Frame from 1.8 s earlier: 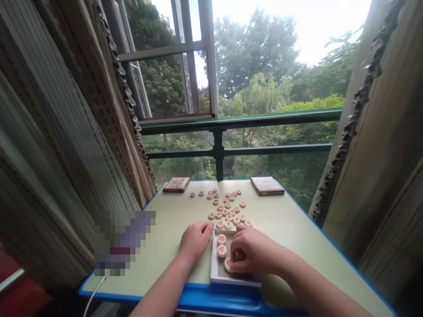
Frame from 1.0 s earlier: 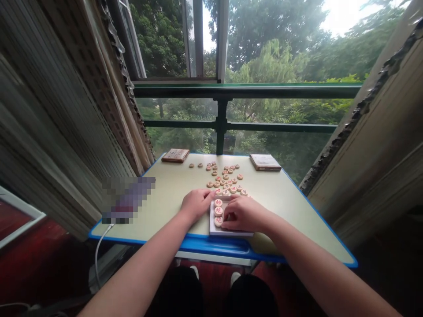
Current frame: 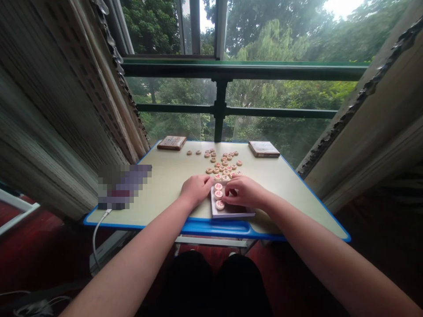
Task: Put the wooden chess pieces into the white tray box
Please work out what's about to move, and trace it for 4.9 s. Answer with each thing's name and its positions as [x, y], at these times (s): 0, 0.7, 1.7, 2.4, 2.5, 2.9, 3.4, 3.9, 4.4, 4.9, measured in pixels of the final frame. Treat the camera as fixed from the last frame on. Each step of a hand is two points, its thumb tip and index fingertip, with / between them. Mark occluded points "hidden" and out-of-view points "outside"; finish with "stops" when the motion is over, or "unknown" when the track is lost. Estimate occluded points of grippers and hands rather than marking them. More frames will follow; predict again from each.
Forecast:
left hand: [213, 178]/[211, 187] [209, 177]/[209, 188] [209, 175]/[210, 182] [210, 173]/[210, 183] [210, 173]/[210, 183] [208, 172]/[208, 180] [206, 170]/[207, 179] [207, 171]/[208, 179] [205, 172]/[206, 179] [200, 160]/[201, 166]
right hand: [221, 199]/[228, 198] [245, 178]/[246, 177] [249, 181]/[250, 181] [252, 177]/[250, 176] [250, 180]/[250, 179] [252, 177]/[250, 177] [248, 173]/[246, 173] [248, 170]/[239, 171] [256, 165]/[248, 165] [257, 166]/[250, 166]

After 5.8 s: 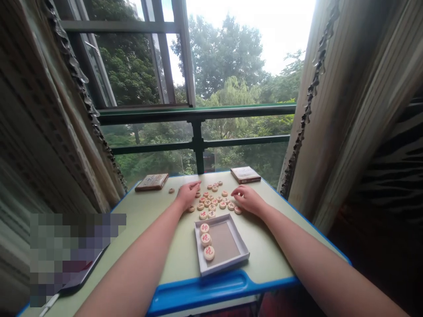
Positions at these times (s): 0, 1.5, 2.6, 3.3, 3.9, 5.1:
round wooden chess piece with red character: hidden hidden hidden [222, 210] [213, 229] [206, 251]
left hand: [199, 183]/[201, 181] [222, 197]/[208, 195] [195, 193]/[187, 195] [213, 194]/[213, 193] [202, 194]/[202, 196] [204, 196]/[207, 195]
right hand: [236, 194]/[231, 196] [222, 193]/[219, 195] [229, 204]/[225, 201] [221, 209]/[221, 208] [215, 233]/[210, 232] [221, 203]/[214, 203]

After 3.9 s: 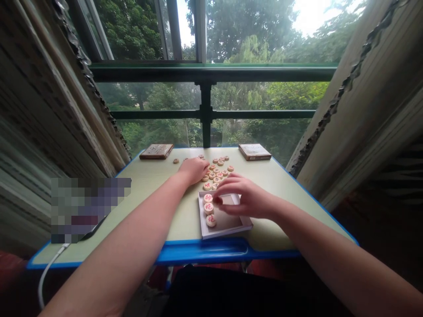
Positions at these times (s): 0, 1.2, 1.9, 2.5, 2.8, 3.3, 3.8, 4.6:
round wooden chess piece with red character: [217, 200] [209, 217] stops
round wooden chess piece with red character: hidden hidden [229, 181] [230, 178] [228, 223] [226, 227] [217, 230] [211, 230]
left hand: [207, 167]/[207, 169] [210, 169]/[213, 169] [200, 169]/[205, 169] [201, 168]/[207, 168] [201, 169]/[207, 169] [202, 169]/[207, 169] [203, 165]/[206, 165] [221, 170]/[221, 173]
right hand: [220, 204]/[214, 202] [227, 177]/[219, 177] [228, 180]/[228, 180] [230, 182]/[228, 178] [231, 226]/[222, 216] [230, 225]/[226, 223] [223, 231]/[222, 227] [216, 232]/[217, 228]

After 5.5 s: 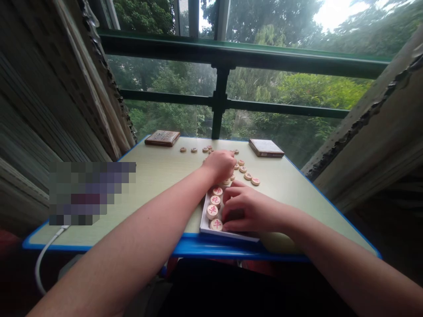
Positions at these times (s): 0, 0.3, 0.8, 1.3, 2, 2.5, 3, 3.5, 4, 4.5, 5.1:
left hand: [232, 164]/[231, 167] [232, 164]/[231, 167] [231, 163]/[230, 166] [230, 163]/[230, 166] [229, 161]/[229, 165] [229, 161]/[229, 165] [229, 159]/[227, 164] [229, 160]/[228, 164] [224, 157]/[223, 162] [211, 155]/[219, 155] [207, 158]/[214, 156]
right hand: [224, 228]/[225, 223] [219, 227]/[232, 219] [221, 219]/[233, 216] [227, 197]/[223, 203] [228, 198]/[224, 203] [224, 204]/[223, 210] [224, 201]/[224, 208] [236, 177]/[234, 184] [265, 171]/[261, 173] [258, 186]/[255, 182] [257, 187]/[256, 184]

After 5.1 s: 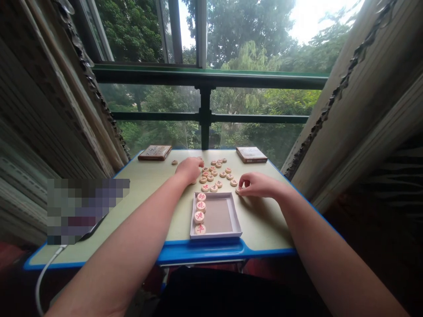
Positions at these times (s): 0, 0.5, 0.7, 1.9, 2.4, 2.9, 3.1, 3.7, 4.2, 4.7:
round wooden chess piece with red character: [238, 191] [204, 224] [204, 226] [199, 225] stops
left hand: [196, 168]/[202, 166] [198, 164]/[204, 164] [200, 163]/[204, 164] [198, 161]/[204, 161] [188, 159]/[195, 157] [198, 164]/[202, 163] [202, 162]/[203, 161] [207, 164]/[206, 163] [208, 163]/[207, 163] [211, 166]/[211, 164]
right hand: [240, 191]/[240, 189] [206, 233]/[208, 223] [204, 235]/[207, 223] [199, 227]/[199, 226] [201, 229]/[202, 227] [222, 174]/[222, 178] [233, 171]/[233, 167] [232, 173]/[229, 170] [234, 172]/[231, 173] [228, 173]/[229, 172]

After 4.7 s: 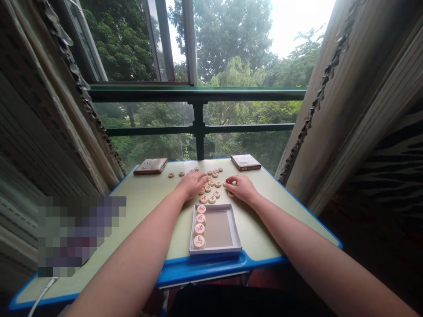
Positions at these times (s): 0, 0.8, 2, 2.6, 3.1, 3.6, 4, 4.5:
round wooden chess piece with red character: [227, 186] [225, 185] [208, 212] stops
left hand: [207, 177]/[207, 175] [203, 178]/[205, 171] [207, 179]/[207, 177] [207, 179]/[207, 177] [194, 175]/[203, 174] [191, 183]/[196, 180] [191, 184]/[196, 181] [185, 181]/[193, 179]
right hand: [225, 183]/[226, 182] [222, 185]/[222, 184] [212, 213]/[208, 213] [209, 214]/[203, 211] [232, 184]/[228, 181] [229, 188]/[225, 186] [225, 188]/[219, 188] [207, 172]/[209, 172]

